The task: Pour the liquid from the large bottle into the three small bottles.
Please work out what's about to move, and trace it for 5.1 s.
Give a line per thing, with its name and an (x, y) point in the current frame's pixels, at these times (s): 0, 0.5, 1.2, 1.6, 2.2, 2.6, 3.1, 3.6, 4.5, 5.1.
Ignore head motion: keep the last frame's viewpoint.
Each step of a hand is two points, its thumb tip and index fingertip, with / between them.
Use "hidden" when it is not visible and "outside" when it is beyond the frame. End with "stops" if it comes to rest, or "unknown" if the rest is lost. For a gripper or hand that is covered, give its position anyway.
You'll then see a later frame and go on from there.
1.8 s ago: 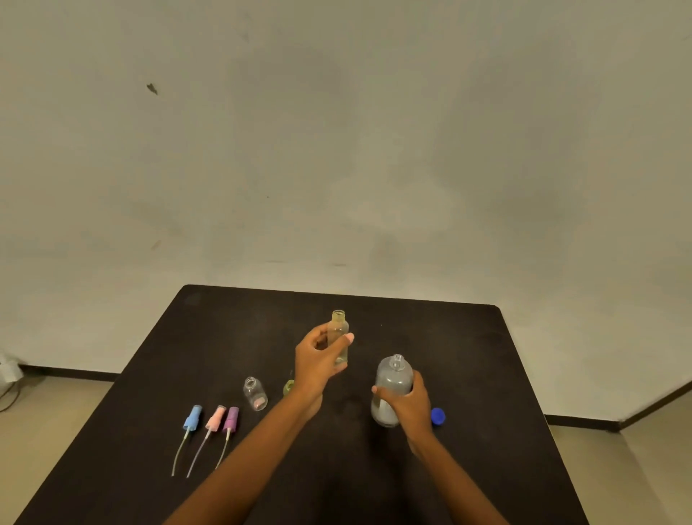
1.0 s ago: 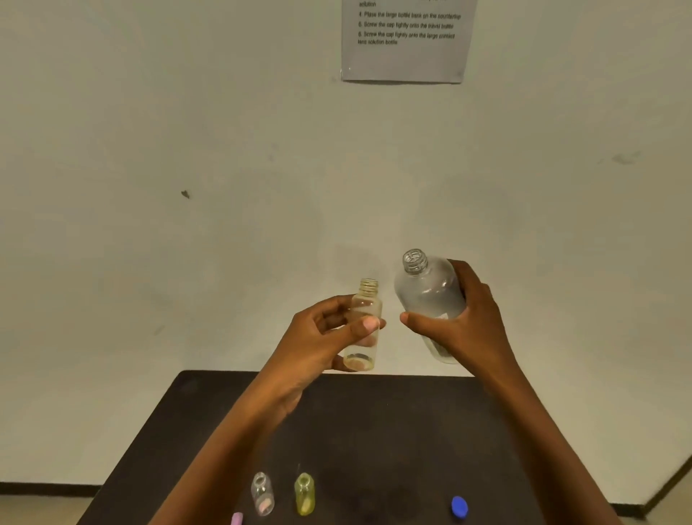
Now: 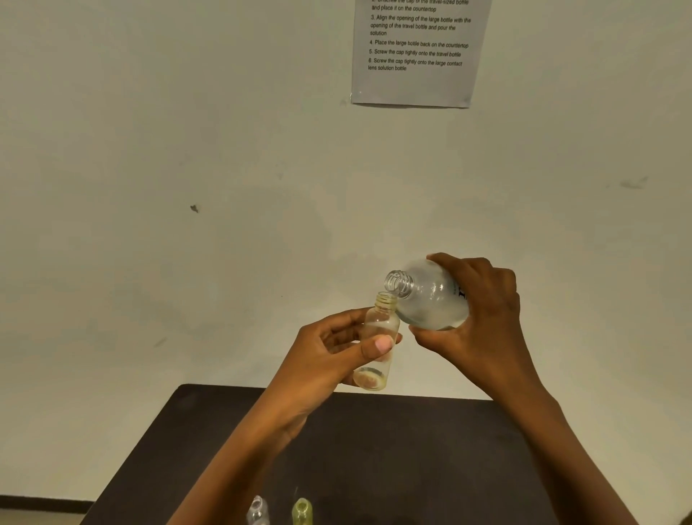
right hand: (407, 324)/(427, 261) (408, 324)/(426, 257) (413, 319)/(426, 254) (413, 316)/(426, 253) (413, 313)/(423, 249) stops

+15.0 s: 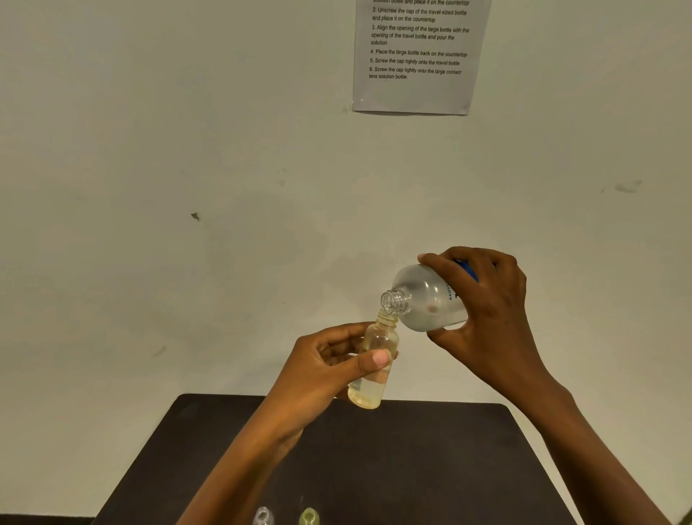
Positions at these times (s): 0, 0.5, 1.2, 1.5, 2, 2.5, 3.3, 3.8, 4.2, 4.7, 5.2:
large clear plastic bottle: (434, 296) (434, 296) (433, 294) (433, 294) (434, 294) (431, 295) (433, 294) (435, 294) (437, 294) (440, 300) (436, 341)
small pale amber bottle: (374, 360) (374, 361) (374, 360) (373, 360) (374, 359) (373, 359) (375, 359) (376, 359) (378, 360) (382, 363) (392, 389)
left hand: (385, 354)/(386, 323) (384, 353)/(383, 322) (384, 356)/(384, 324) (384, 354)/(385, 323) (385, 353)/(387, 324) (384, 353)/(385, 324) (383, 351)/(385, 322) (386, 353)/(387, 323) (388, 355)/(388, 324) (391, 357)/(391, 328) (406, 393)/(396, 355)
right hand: (422, 318)/(426, 254) (421, 317)/(426, 254) (423, 317)/(424, 254) (423, 318)/(424, 254) (423, 316)/(426, 254) (420, 317)/(423, 254) (422, 315)/(424, 254) (424, 316)/(425, 253) (425, 317)/(430, 253) (427, 323)/(433, 260) (423, 366)/(429, 308)

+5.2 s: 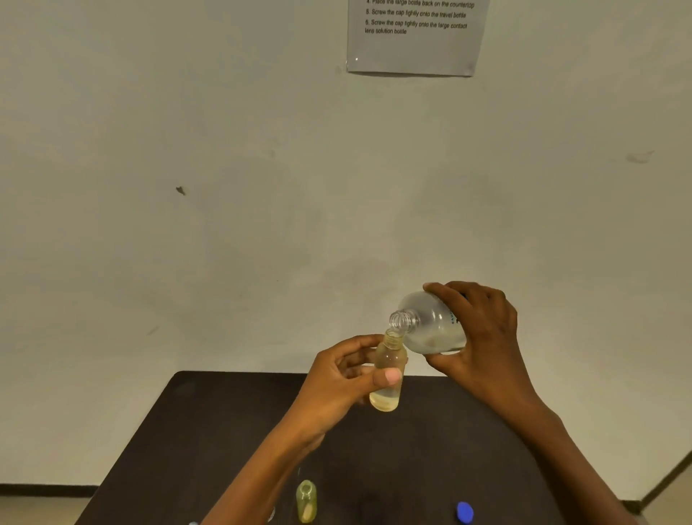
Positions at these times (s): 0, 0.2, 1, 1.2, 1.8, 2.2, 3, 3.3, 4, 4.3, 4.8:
large clear plastic bottle: (435, 322) (435, 351) (431, 489) (430, 492) (430, 498) (429, 499) (425, 498) (427, 416) (457, 252) (451, 250) (448, 249)
small pale amber bottle: (388, 371) (392, 390) (375, 475) (373, 478) (375, 481) (373, 492) stops
small yellow bottle: (307, 501) (307, 501) (307, 501) (307, 501) (307, 501) (307, 501) (338, 458) (361, 386) (387, 320) (385, 315) (383, 312)
left hand: (403, 375)/(392, 336) (404, 405)/(392, 368) (381, 510)/(376, 484) (377, 514)/(375, 489) (380, 515)/(375, 476) (323, 497)/(315, 455) (340, 453)/(328, 432) (366, 373)/(357, 346) (396, 314)/(393, 257) stops
right hand: (421, 346)/(428, 287) (413, 375)/(429, 324) (411, 502)/(435, 464) (410, 507)/(436, 468) (407, 511)/(435, 475) (407, 515)/(436, 476) (404, 506)/(434, 470) (403, 428)/(431, 383) (429, 284)/(459, 209) (424, 282)/(452, 206) (424, 279)/(447, 204)

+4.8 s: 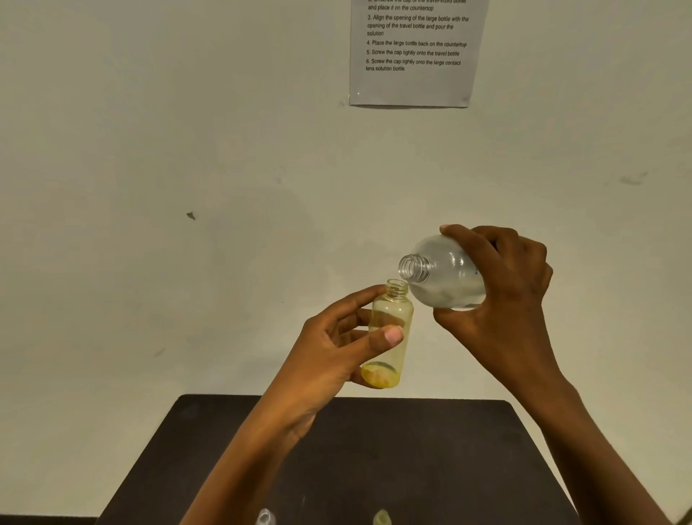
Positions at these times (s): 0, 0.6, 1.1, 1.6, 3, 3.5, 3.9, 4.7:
right hand: (426, 301)/(446, 229) (428, 297)/(439, 230) (427, 295)/(437, 228) (427, 294)/(434, 227) (429, 295)/(436, 227) (428, 290)/(436, 222) (425, 293)/(433, 226) (422, 294)/(429, 226)

